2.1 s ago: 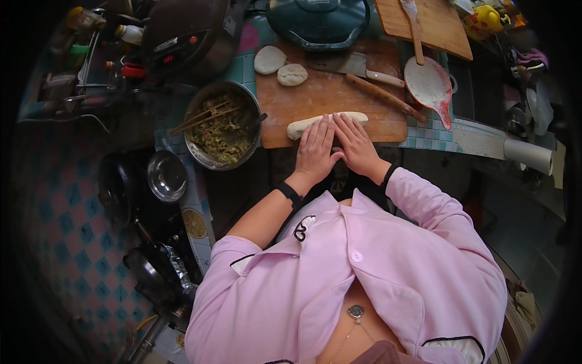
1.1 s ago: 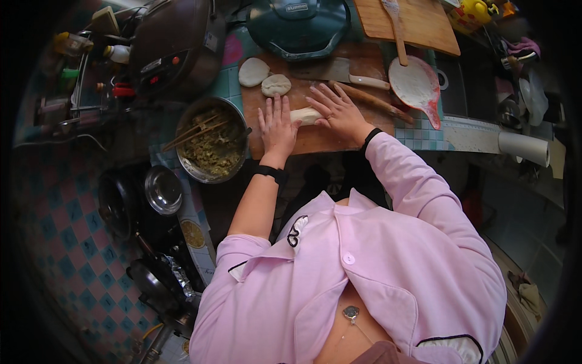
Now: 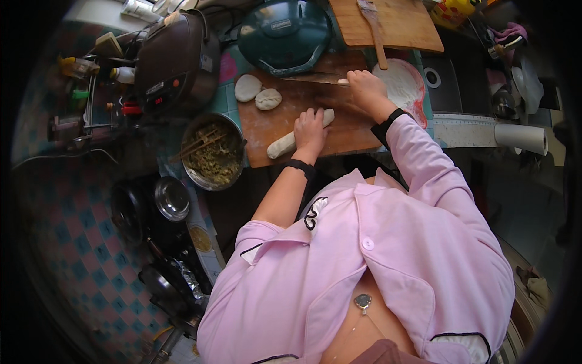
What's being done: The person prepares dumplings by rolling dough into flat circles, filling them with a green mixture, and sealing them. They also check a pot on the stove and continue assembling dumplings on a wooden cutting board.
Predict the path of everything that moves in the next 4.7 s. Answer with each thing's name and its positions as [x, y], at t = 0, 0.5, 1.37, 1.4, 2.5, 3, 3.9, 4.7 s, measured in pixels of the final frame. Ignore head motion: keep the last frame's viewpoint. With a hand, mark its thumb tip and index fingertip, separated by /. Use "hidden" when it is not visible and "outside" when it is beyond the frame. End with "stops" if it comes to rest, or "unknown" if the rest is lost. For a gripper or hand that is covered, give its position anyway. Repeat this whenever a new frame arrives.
cleaver with pale handle: [326, 79] [345, 113] [337, 129] [337, 130] [338, 115] [334, 141] [336, 145] [331, 136]
left hand: [328, 128]/[323, 111] [325, 129]/[316, 108] [323, 127]/[315, 116] [323, 127]/[314, 116] [319, 130]/[308, 112] [319, 136]/[311, 121] stops
right hand: [357, 87]/[354, 83] [369, 138]/[374, 136] [353, 154]/[362, 153] [353, 154]/[361, 153] [349, 141]/[357, 142] [347, 165]/[359, 166] [348, 168]/[358, 168] [342, 160]/[351, 161]

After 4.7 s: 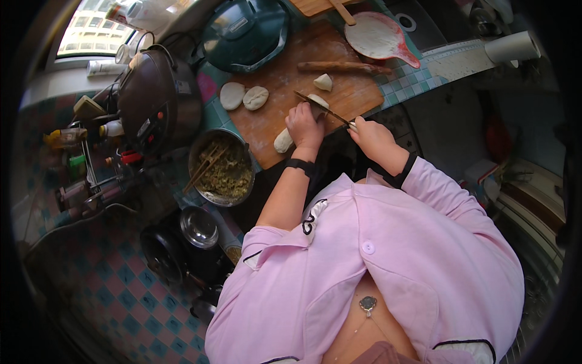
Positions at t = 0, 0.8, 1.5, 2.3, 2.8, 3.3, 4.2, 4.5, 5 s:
long dough log: [296, 128] [288, 124] [289, 128] [295, 128] [294, 137] [295, 135] [282, 132] [283, 133] [292, 138]
cleaver with pale handle: [330, 111] [324, 115] [320, 113] [314, 116] [324, 126] [312, 118] [307, 125] [304, 124] [292, 117]
left hand: [321, 116]/[310, 106] [300, 108]/[289, 103] [300, 110]/[292, 108] [311, 124]/[295, 115] [314, 124]/[298, 118] [311, 126]/[297, 118] [285, 119]/[279, 118] [288, 120]/[280, 119] [303, 139]/[293, 128]
right hand: [350, 130]/[360, 129] [350, 130]/[360, 127] [345, 126]/[354, 122] [346, 131]/[358, 127] [355, 137]/[364, 133] [340, 126]/[347, 121] [340, 136]/[349, 132] [335, 134]/[343, 130] [321, 126]/[330, 121]

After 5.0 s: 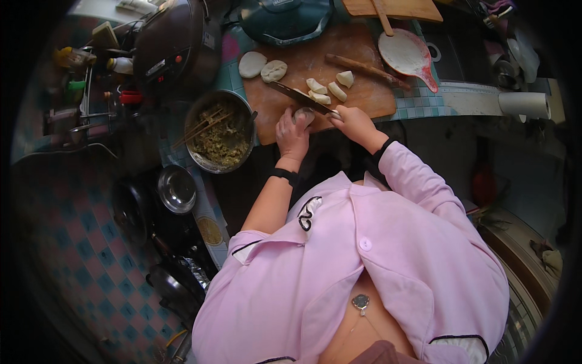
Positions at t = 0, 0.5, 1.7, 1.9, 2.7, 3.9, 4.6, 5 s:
long dough log: [298, 122] [302, 108] [327, 29] [327, 15] hidden hidden hidden hidden
cleaver with pale handle: [307, 100] [358, 57] [357, 52] stops
light bamboo cutting board: [393, 8] [393, 8] outside [418, 12] [416, 6] outside stops
wooden spatula: [383, 15] [383, 15] [380, 13] [404, 28] [399, 19] [375, 2] stops
tapered dough piece: hidden hidden hidden hidden hidden [294, 115] [275, 105] [279, 103]
left hand: [308, 126]/[303, 112] [295, 97]/[298, 91] [325, 16]/[317, 21] [328, 5]/[317, 7] [311, 24]/[303, 22] [295, 119]/[290, 108] [307, 104]/[295, 81] [320, 95]/[310, 76]
right hand: [331, 118]/[340, 116] [372, 84]/[374, 77] [429, 30]/[425, 30] [449, 49]/[444, 49] [450, 44]/[446, 42] [344, 80]/[340, 76] [397, 59]/[396, 54] [396, 58]/[396, 55]

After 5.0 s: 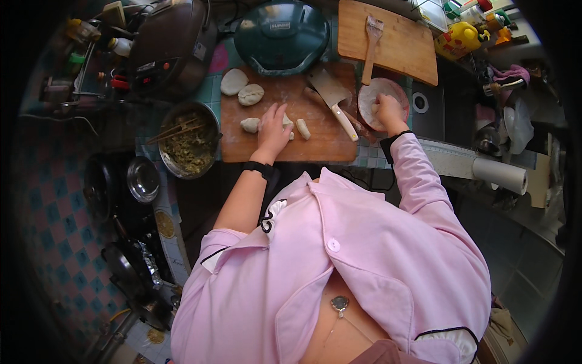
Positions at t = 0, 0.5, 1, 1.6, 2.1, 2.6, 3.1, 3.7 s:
oblong dough slice: [303, 129] [303, 129] [303, 129] [325, 120] hidden hidden hidden hidden
oblong dough slice: [286, 120] [284, 122] [269, 120] [270, 123] [299, 104] [359, 107] [356, 106] [334, 99]
oblong dough slice: [290, 135] [288, 135] [278, 128] [277, 128] [316, 114] [368, 117] [380, 113] [373, 92]
left hand: [289, 126]/[285, 105] [285, 126]/[283, 113] [270, 124]/[267, 113] [272, 125]/[271, 117] [295, 101]/[296, 93] [354, 99]/[358, 95] [344, 98]/[348, 94] [324, 94]/[330, 89]
right hand: [377, 105]/[379, 102] [326, 124]/[323, 118] [317, 146]/[316, 116] [331, 128]/[322, 118] [388, 107]/[385, 94] [358, 120]/[361, 100] [379, 120]/[376, 111] [368, 97]/[375, 86]

